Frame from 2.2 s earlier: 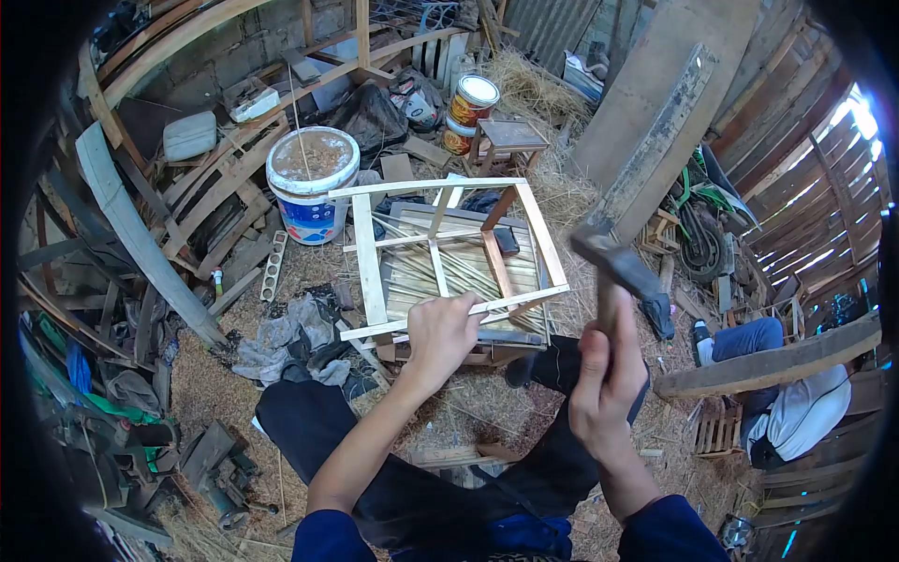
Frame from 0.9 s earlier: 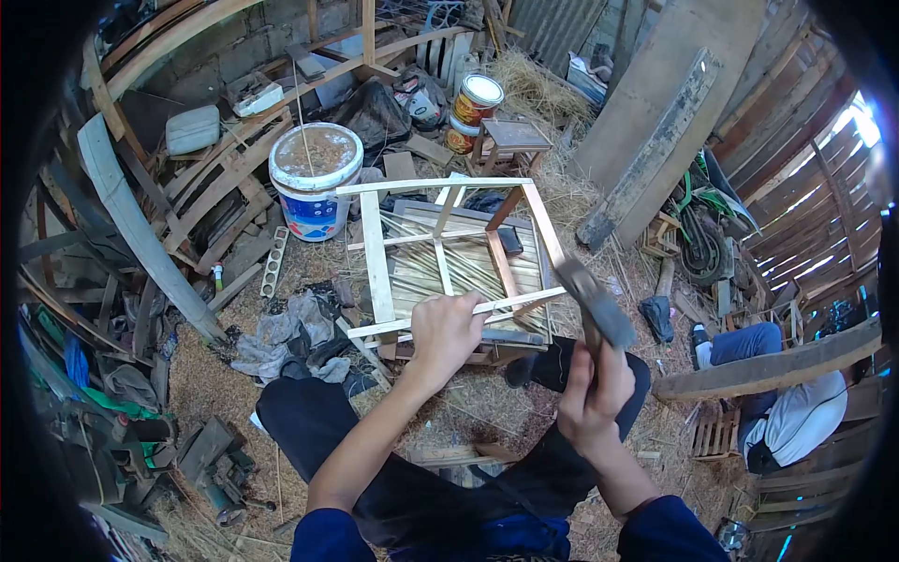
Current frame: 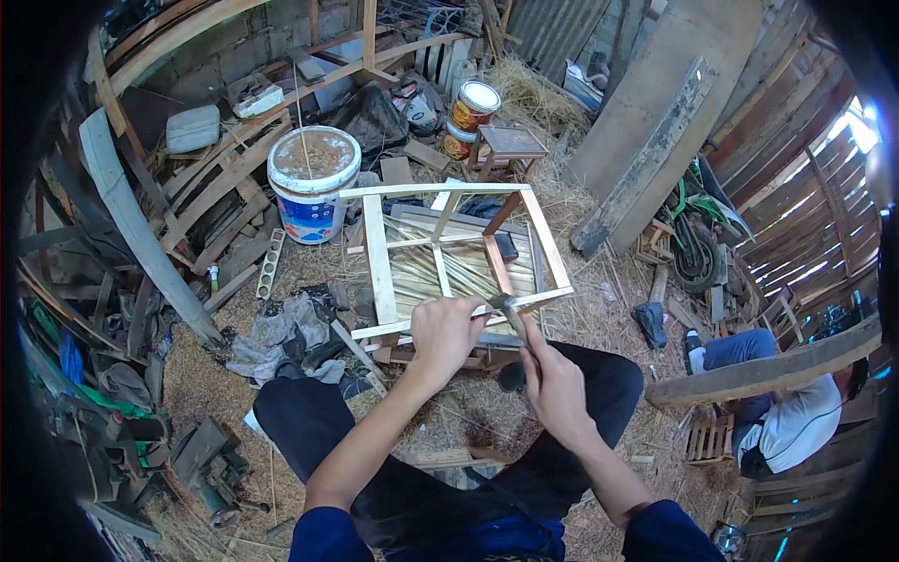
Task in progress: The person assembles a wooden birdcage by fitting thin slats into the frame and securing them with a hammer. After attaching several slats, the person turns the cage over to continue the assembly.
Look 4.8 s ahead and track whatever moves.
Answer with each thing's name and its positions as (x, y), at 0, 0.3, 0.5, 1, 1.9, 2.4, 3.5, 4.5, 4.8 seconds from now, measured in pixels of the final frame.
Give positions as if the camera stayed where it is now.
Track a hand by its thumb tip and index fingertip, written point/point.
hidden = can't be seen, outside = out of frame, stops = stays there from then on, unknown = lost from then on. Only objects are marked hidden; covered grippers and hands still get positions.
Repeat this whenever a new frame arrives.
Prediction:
hammer with wooden handle: (518, 327) (597, 324) (523, 325) (583, 290) (576, 304) (539, 333) (497, 376) (503, 357) (506, 361)
wooden birdcage frame: (459, 263) (460, 264) (461, 262) (462, 262) (461, 261) (467, 261) (473, 253) (483, 246) (485, 248)
left hand: (489, 319)/(481, 304) (487, 319)/(481, 306) (490, 319)/(483, 305) (492, 315)/(482, 306) (491, 315)/(487, 309) (491, 319)/(488, 311) (473, 311)/(470, 297) stops
right hand: (532, 358)/(529, 329) (562, 350)/(574, 308) (532, 358)/(533, 319) (574, 325)/(589, 283) (559, 336)/(570, 297) (546, 361)/(554, 323) (515, 364)/(508, 345) (521, 358)/(519, 340) (527, 355)/(525, 339)

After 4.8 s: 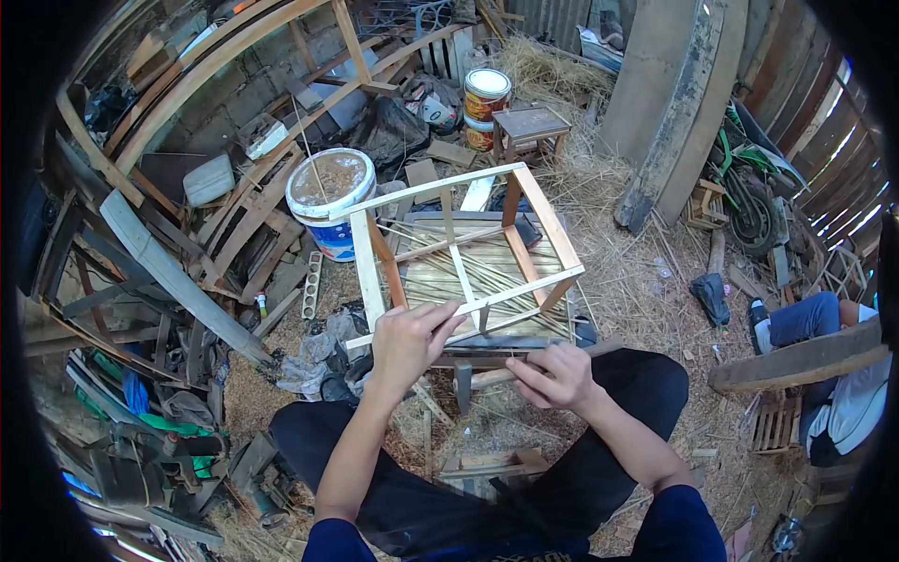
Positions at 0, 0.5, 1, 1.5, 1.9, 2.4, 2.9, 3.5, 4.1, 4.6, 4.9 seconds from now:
hammer with wooden handle: (494, 377) (515, 335) (511, 336) (502, 364) (514, 326) (501, 363) (518, 348) (550, 298) (524, 268) (512, 273) (512, 269)
left hand: (460, 320)/(455, 306) (463, 317)/(459, 302) (465, 316)/(460, 301) (464, 314)/(458, 300) (468, 313)/(462, 299) (466, 313)/(460, 299) (468, 310)/(462, 295) (502, 303)/(490, 288) (486, 316)/(479, 299) (479, 327)/(463, 324) (482, 307)/(480, 296)
right hand: (523, 367)/(513, 353) (528, 352)/(526, 330) (526, 350)/(523, 328) (525, 370)/(514, 352) (527, 344)/(526, 318) (524, 357)/(520, 335) (531, 355)/(530, 331) (546, 330)/(552, 302) (509, 301)/(522, 273) (509, 299)/(517, 276) (508, 300)/(514, 275)

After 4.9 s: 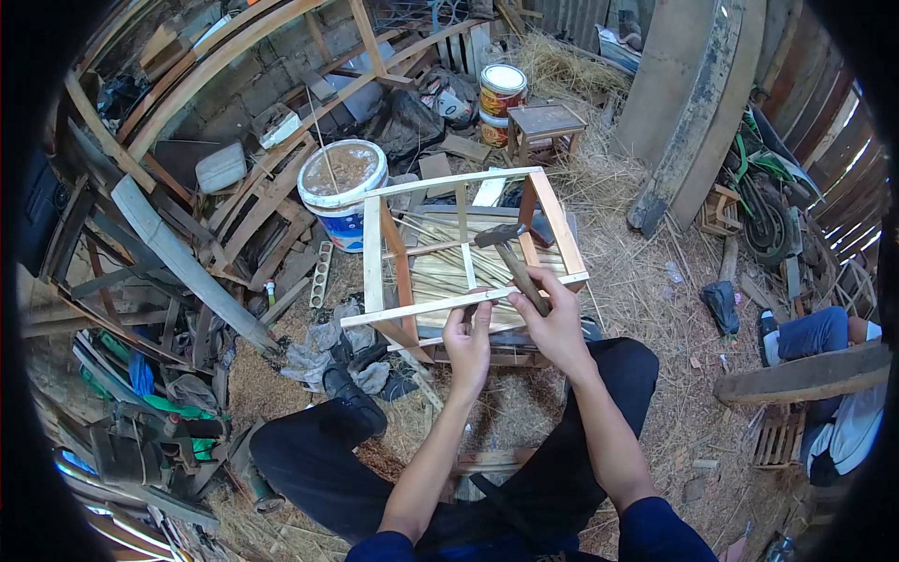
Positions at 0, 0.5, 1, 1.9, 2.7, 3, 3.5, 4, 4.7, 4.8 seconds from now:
left hand: (484, 303)/(483, 292) (487, 300)/(485, 294) (487, 302)/(486, 297) (484, 330)/(479, 315) (483, 337)/(479, 328) stops

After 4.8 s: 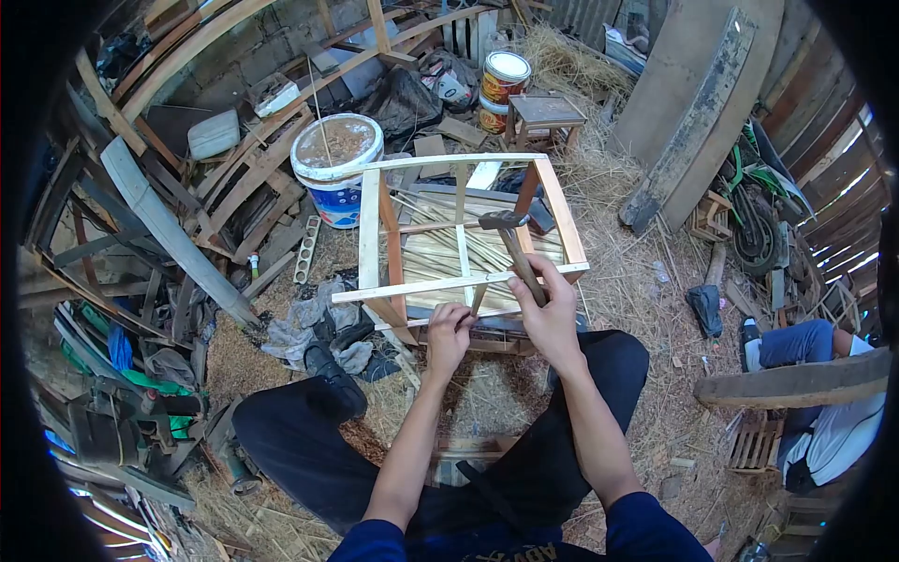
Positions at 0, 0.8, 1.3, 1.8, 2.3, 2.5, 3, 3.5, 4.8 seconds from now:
hammer with wooden handle: (517, 254) (512, 252) (510, 254) (510, 255) (508, 255) (508, 261) (522, 300) (523, 293) (525, 292)
wooden birdcage frame: (465, 240) (467, 236) (468, 236) (471, 234) (475, 235) (475, 241) (463, 244) (446, 241) (448, 237)
left hand: (472, 318)/(469, 311) (479, 298)/(469, 284) (476, 285)/(485, 273) (469, 305)/(465, 293) (493, 293)/(483, 266) (489, 289)/(480, 277) stops
right hand: (510, 280)/(518, 260) (511, 280)/(518, 260) (509, 279)/(517, 258) (510, 280)/(518, 260) (509, 283)/(516, 262) (509, 289)/(516, 266) (534, 326)/(539, 296) (537, 333)/(543, 300) (534, 331)/(539, 289)

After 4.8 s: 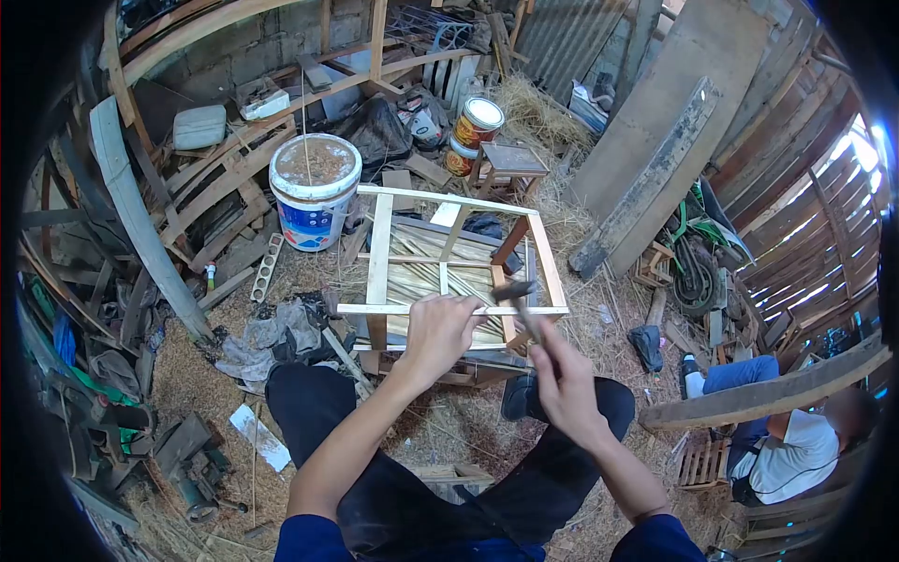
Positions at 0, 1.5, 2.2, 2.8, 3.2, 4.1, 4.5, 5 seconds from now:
hammer with wooden handle: (528, 319) (518, 322) (527, 313) (516, 321) (580, 290) (534, 308) (609, 296) (533, 310)
right hand: (536, 351)/(540, 317) (540, 346)/(543, 306) (541, 342)/(546, 300) (531, 352)/(532, 311) (571, 325)/(578, 284) (543, 338)/(544, 294) (581, 332)/(602, 291) (541, 346)/(544, 306)

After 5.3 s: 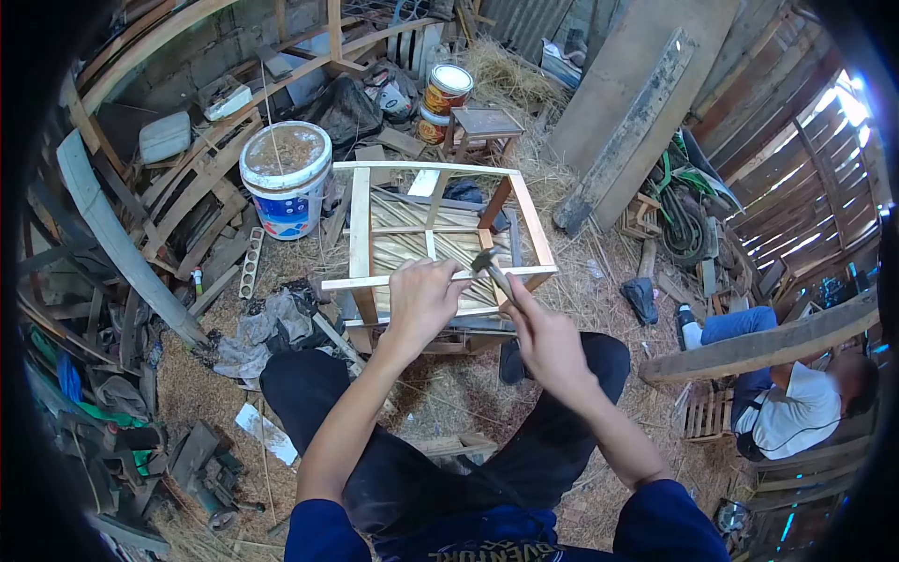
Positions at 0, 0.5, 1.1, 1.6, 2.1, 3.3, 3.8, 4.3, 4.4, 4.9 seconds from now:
hammer with wooden handle: (501, 282) (593, 251) (588, 253) (518, 254) (533, 273) (515, 243) (505, 251) (504, 257) stops
wooden birdcage frame: (437, 237) (436, 237) (436, 237) (436, 237) (438, 238) (444, 238) (454, 234) stops
right hand: (519, 317)/(512, 277) (546, 281)/(555, 238) (546, 288)/(557, 240) (536, 292)/(530, 248) (526, 304)/(527, 260) (512, 268)/(524, 237) (501, 273)/(512, 244) stops

